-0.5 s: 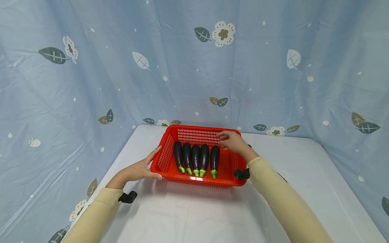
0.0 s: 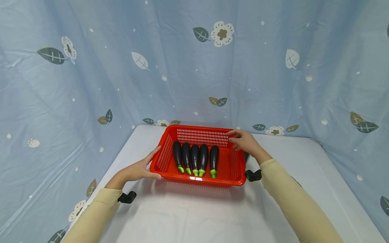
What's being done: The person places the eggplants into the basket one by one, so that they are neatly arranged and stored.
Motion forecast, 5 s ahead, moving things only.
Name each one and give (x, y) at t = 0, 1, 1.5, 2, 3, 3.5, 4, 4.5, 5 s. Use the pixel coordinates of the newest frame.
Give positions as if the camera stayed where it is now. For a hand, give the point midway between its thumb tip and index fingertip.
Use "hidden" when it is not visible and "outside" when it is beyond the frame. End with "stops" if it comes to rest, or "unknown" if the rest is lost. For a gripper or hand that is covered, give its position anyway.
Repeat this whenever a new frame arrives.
dark purple eggplant with green stem: (247, 156) (247, 156) (247, 153) (250, 160) (260, 165) (260, 163) (255, 154) (248, 148) (233, 146)
right hand: (228, 138) (251, 144) (247, 148) (250, 150) (260, 155) (260, 152) (255, 143) (247, 136) (232, 134)

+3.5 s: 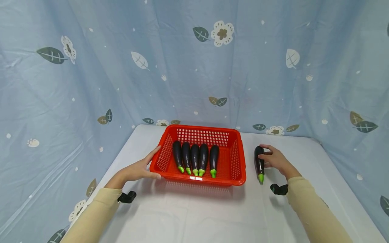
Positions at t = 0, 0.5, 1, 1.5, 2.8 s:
dark purple eggplant with green stem: (260, 163) (255, 154) (248, 147) (233, 146) (221, 161)
right hand: (260, 151) (255, 143) (247, 136) (232, 134) (219, 151)

